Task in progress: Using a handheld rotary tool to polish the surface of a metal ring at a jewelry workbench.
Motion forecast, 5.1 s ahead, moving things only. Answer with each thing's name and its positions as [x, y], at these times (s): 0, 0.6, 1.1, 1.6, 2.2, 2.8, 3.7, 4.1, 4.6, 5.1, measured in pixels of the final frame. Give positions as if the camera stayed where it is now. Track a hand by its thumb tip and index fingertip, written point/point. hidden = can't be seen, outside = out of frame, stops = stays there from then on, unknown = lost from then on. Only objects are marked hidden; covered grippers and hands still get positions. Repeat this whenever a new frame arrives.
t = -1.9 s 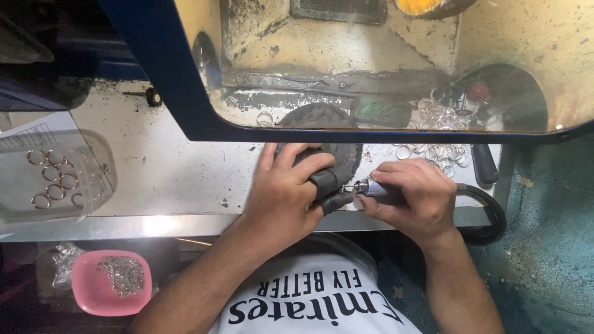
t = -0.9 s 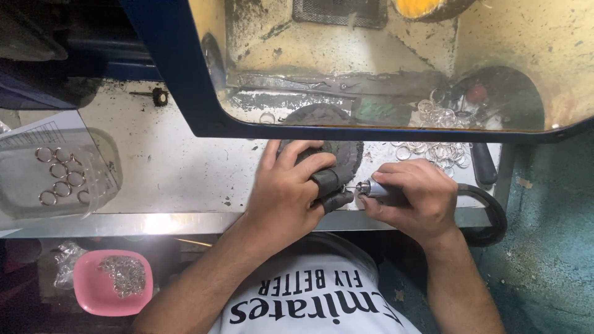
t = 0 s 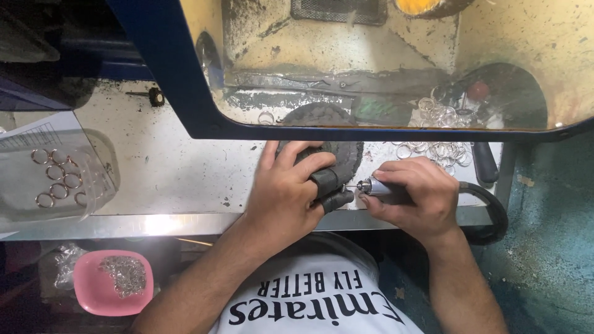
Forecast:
grey handheld rotary tool: [382, 188] [382, 188] [385, 188] [383, 188] [380, 188] [405, 187] [425, 180] [425, 182] [502, 182] [466, 149]
silver metal ring: [343, 188] [343, 189] [343, 187] [344, 188] [343, 189] [344, 186] hidden hidden [252, 143] [252, 143]
left hand: [322, 197]/[322, 192] [322, 196]/[325, 186] [323, 198]/[319, 194] [326, 195]/[327, 187] [319, 195]/[321, 192] [324, 200]/[319, 192] [302, 188]/[282, 157] [271, 145]/[236, 125] [296, 212]/[289, 175] [304, 207]/[303, 175]
right hand: [360, 197]/[379, 175] [361, 198]/[380, 176] [362, 194]/[380, 174] [361, 197]/[379, 175] [359, 197]/[379, 175] [375, 197]/[405, 175] [398, 180]/[429, 169] [403, 175]/[429, 171] [475, 168]/[509, 160] [441, 139]/[458, 122]

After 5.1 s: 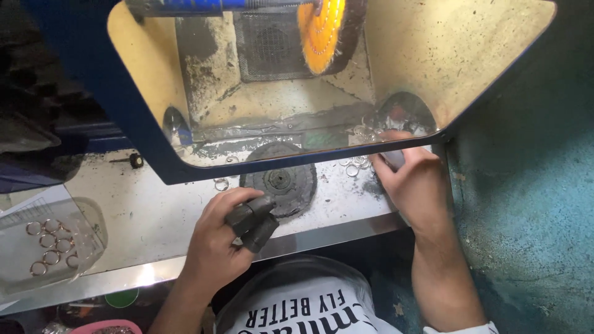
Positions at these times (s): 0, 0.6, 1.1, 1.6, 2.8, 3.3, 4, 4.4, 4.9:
grey handheld rotary tool: [394, 158] [376, 150] [374, 156] [316, 189] [339, 178] [352, 166] [339, 181] [337, 176] [344, 201]
left hand: [270, 228]/[264, 201] [253, 230]/[259, 204] [254, 228]/[256, 197] [271, 228]/[260, 193] [288, 214]/[290, 208] stops
right hand: [373, 154]/[384, 138] [366, 155]/[358, 128] [362, 158]/[364, 132] [308, 205]/[298, 180] [309, 207]/[347, 162] [341, 171]/[360, 163] [310, 208]/[342, 168] [316, 199]/[339, 167] [323, 208]/[335, 189]

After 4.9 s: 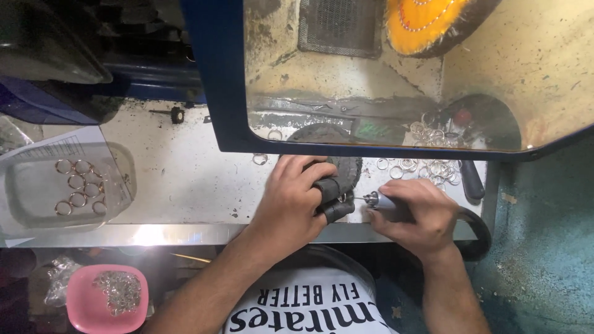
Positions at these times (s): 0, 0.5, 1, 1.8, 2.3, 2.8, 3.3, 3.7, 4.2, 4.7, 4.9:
grey handheld rotary tool: [389, 203] [381, 200] [381, 200] [381, 199] [380, 200] [394, 197] [388, 176] [403, 190] [381, 200] stops
left hand: [327, 202]/[330, 198] [327, 205]/[330, 199] [331, 205]/[332, 199] [328, 204]/[330, 196] [333, 204]/[332, 194] [334, 204]/[330, 194] [324, 199]/[334, 180] [349, 209]/[330, 194] [344, 207]/[335, 191] [326, 206]/[334, 197] [330, 207]/[332, 198]
right hand: [364, 206]/[381, 188] [360, 204]/[372, 187] [360, 204]/[373, 188] [359, 203]/[374, 186] [357, 203]/[372, 186] [371, 200]/[388, 185] [351, 194]/[392, 162] [391, 195]/[404, 175] [362, 205]/[375, 187] stops

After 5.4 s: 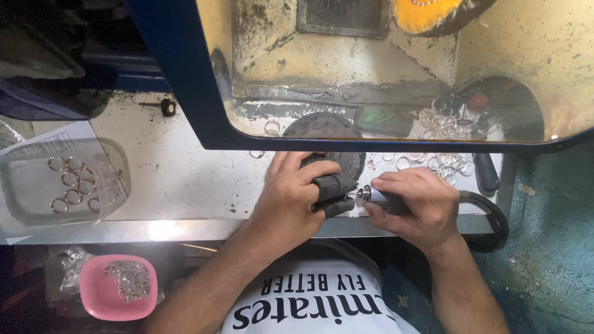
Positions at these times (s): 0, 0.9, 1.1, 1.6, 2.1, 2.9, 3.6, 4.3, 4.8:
left hand: [325, 202]/[332, 194] [334, 199]/[338, 189] [328, 198]/[335, 190] [339, 199]/[338, 188] [332, 199]/[333, 191] [331, 200]/[330, 188] [324, 198]/[329, 193] [326, 201]/[332, 192] [330, 203]/[329, 196]

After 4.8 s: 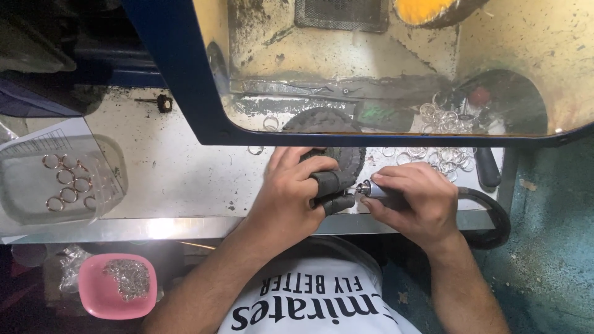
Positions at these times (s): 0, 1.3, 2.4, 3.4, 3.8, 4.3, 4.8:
grey handheld rotary tool: [382, 190] [382, 189] [417, 179] [420, 179] [473, 185] [452, 159] [436, 146]
left hand: [330, 200]/[329, 192] [318, 193]/[324, 190] [334, 204]/[327, 195] [266, 163]/[224, 166] [252, 204]/[239, 167] [316, 213]/[319, 180] [284, 210]/[306, 185]
right hand: [363, 199]/[376, 181] [360, 193]/[374, 176] [392, 181]/[422, 170] [399, 175]/[422, 166] [452, 178]/[480, 168] [428, 161]/[449, 152] [421, 147]/[434, 121]

